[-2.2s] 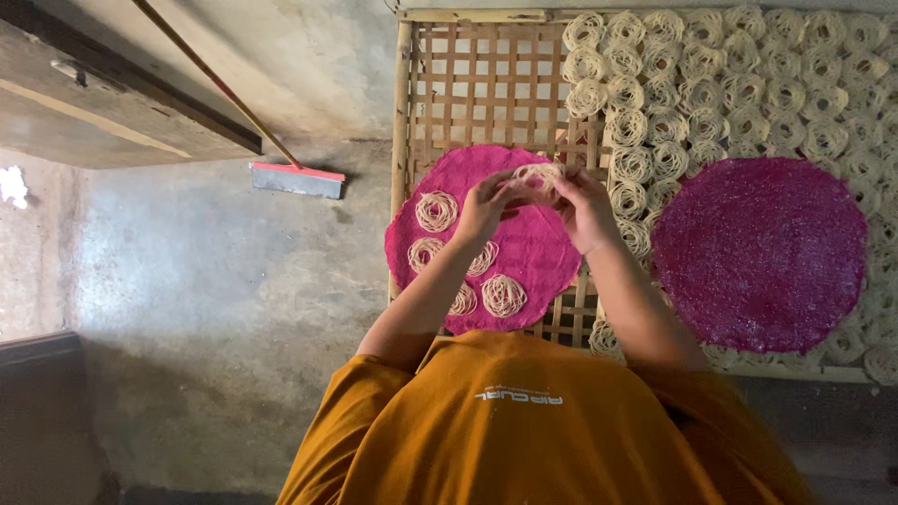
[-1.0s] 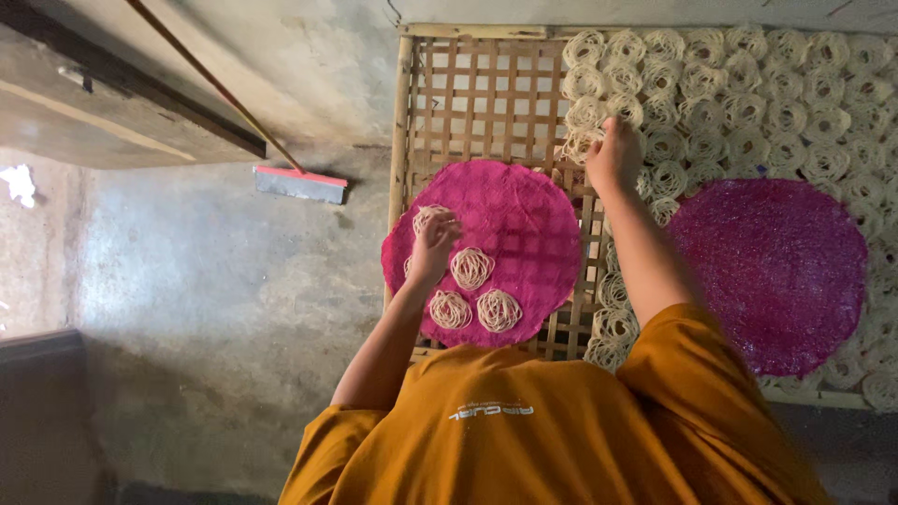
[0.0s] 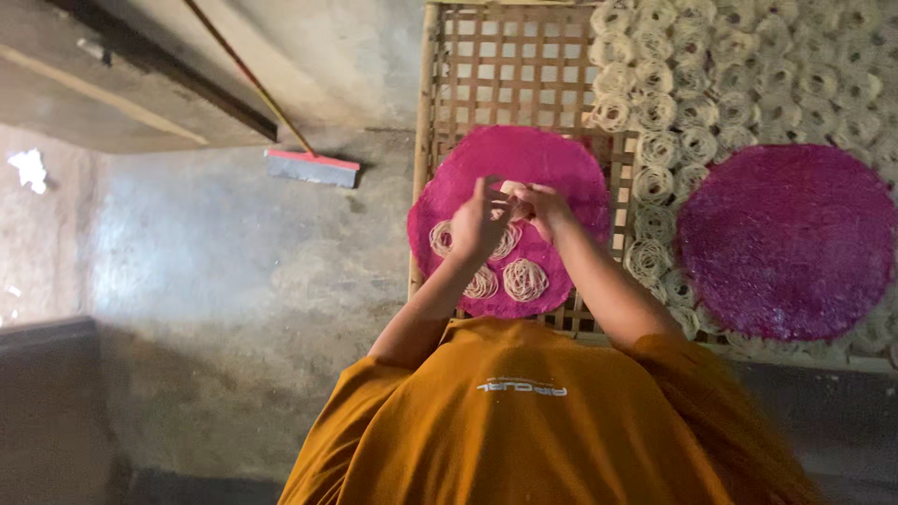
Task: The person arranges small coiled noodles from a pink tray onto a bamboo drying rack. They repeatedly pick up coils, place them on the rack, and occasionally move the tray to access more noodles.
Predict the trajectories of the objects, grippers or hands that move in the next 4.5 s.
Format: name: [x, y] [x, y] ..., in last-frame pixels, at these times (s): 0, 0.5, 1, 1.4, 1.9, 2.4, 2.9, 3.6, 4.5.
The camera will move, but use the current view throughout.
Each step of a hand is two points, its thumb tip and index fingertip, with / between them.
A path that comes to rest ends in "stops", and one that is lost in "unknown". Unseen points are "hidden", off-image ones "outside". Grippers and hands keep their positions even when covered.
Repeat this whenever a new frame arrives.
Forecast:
pink round mesh mat: [508, 222] [508, 224] [487, 217] [508, 215] [482, 221] stops
coiled noodle nest: [514, 201] [611, 144] [620, 150] stops
coiled noodle nest: [443, 238] [443, 238] [443, 238] [480, 229] [606, 204] [609, 200] [642, 183] [623, 180] [625, 188]
coiled noodle nest: [504, 240] [504, 240] [504, 240] [504, 240] [504, 240] [504, 240] [504, 240] [467, 233] [546, 240]
left hand: [505, 204]/[493, 181] [412, 226]/[407, 220] [415, 232]/[421, 228] [441, 218]/[445, 209] [394, 227]/[369, 211] [448, 231]/[438, 210] [446, 227]/[439, 208] [459, 228]/[448, 205] [492, 273]/[488, 243]
right hand: [520, 182]/[515, 191] [619, 137]/[629, 122] [541, 177]/[544, 173] [495, 224]/[488, 227] [626, 189]/[630, 186] [594, 214]/[601, 216] [652, 179]/[652, 171] [631, 188]/[648, 160] [550, 231]/[544, 233]

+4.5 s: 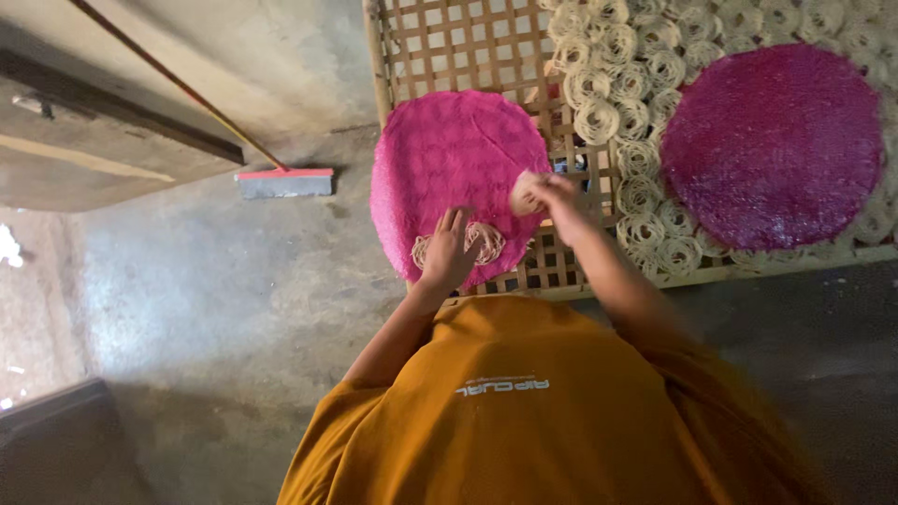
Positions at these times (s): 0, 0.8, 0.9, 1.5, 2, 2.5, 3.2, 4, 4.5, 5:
pink round mesh mat: [460, 188] [460, 188] [460, 188] [460, 188] [460, 188] [460, 188] [463, 192] [449, 190] outside outside
magenta round mesh mat: [772, 147] [772, 147] [772, 147] [772, 147] [772, 147] [772, 147] [772, 147] [837, 132] outside outside
coiled noodle nest: [528, 192] [597, 164] [597, 164] [597, 164] [597, 164] [597, 164] [597, 164] hidden hidden hidden
coiled noodle nest: [484, 243] [493, 247] [508, 258] [598, 196] [601, 200] [601, 200] [601, 200] hidden hidden hidden
coiled noodle nest: [427, 252] [427, 252] [427, 252] [451, 263] [449, 265] [575, 243] [602, 235] hidden hidden hidden
left hand: [481, 238]/[470, 209] [495, 239]/[486, 237] [513, 255]/[502, 240] [444, 264]/[440, 238] [447, 257]/[439, 245] [493, 260]/[492, 244] [506, 284]/[499, 255] [478, 244]/[487, 241] outside outside
right hand: [530, 184]/[525, 189] [527, 236]/[523, 232] [524, 245]/[509, 249] [608, 195]/[615, 178] [529, 250]/[531, 243] [571, 243]/[567, 237] [624, 230]/[648, 212] [878, 200]/[869, 204] outside outside

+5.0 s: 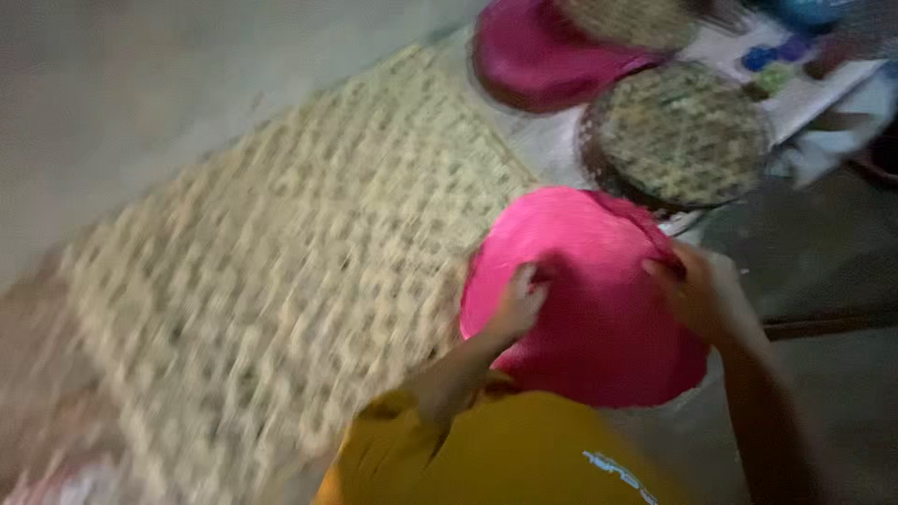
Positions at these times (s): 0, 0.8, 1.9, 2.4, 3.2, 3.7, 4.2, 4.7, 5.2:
pink round mesh mat: [582, 297] [662, 43] outside stops
magenta round mesh mat: [589, 288] [637, 69] hidden hidden hidden hidden hidden hidden hidden
round woven bamboo tray: [676, 133] [676, 133] [634, 56] outside stops
purple plastic mold cup: hidden hidden hidden [726, 67] [764, 20] [792, 26] [771, 30] [764, 22] [789, 18]
dark blue plastic mold cup: hidden hidden hidden [597, 88] [645, 110] [720, 84] [715, 76] [716, 64] [743, 54]
green plastic mold cup: hidden hidden hidden [694, 117] [713, 82] [780, 43] [760, 45] [698, 86] [748, 50]
coiled noodle nest: hidden hidden hidden [603, 111] hidden hidden hidden [646, 134] [647, 132]
left hand: [544, 288]/[545, 271] [569, 217]/[553, 205] [527, 140]/[507, 144] [629, 175]/[592, 146] [632, 173]/[591, 137] [665, 138]/[627, 130] [630, 145]/[627, 142] [628, 139]/[618, 133] [639, 115]/[653, 116]
right hand: [648, 264]/[664, 262] [742, 69]/[718, 68] [741, 63]/[698, 73] [675, 119]/[684, 83] [621, 142]/[616, 104] [698, 107]/[675, 100] [685, 98]/[662, 99] [665, 107]/[666, 80] [670, 134]/[674, 84]

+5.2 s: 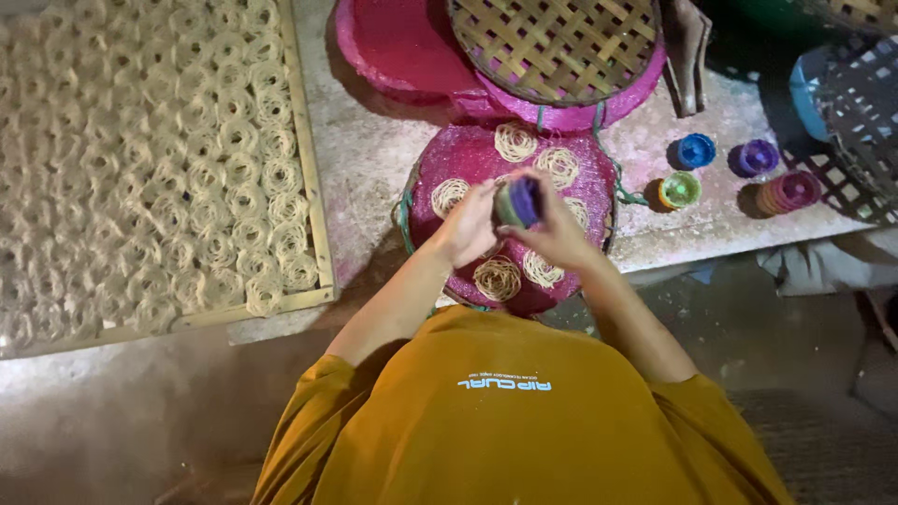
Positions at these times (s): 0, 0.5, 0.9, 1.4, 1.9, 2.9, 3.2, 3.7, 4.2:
purple plastic mold cup: [528, 201] [703, 151] [710, 157] stops
dark blue plastic mold cup: [519, 202] [695, 159] [704, 161] stops
green plastic mold cup: [507, 205] [686, 170] [695, 169] stops
coiled noodle nest: [494, 208] [509, 217] [518, 200] [498, 188] [485, 181] [482, 142] [489, 144] [479, 138] [479, 138]
dark pink round mesh mat: [512, 215] [512, 215] [512, 215] [512, 215] [512, 215] [512, 215] [512, 215] [513, 209] [487, 191]
left hand: [502, 181]/[529, 188] [506, 210]/[496, 199] [523, 206]/[517, 202] [488, 186]/[491, 182] [473, 177]/[471, 175] [431, 201]/[420, 185] [430, 237]/[411, 215] [443, 224]/[430, 207] [419, 191]/[401, 169]
right hand: [511, 225]/[531, 170] [653, 177]/[705, 146] [545, 190]/[538, 179] [505, 189]/[501, 175] [496, 187]/[500, 178] [483, 133]/[480, 128] [514, 147]/[512, 128] [596, 177]/[606, 163] [571, 132]/[581, 127]

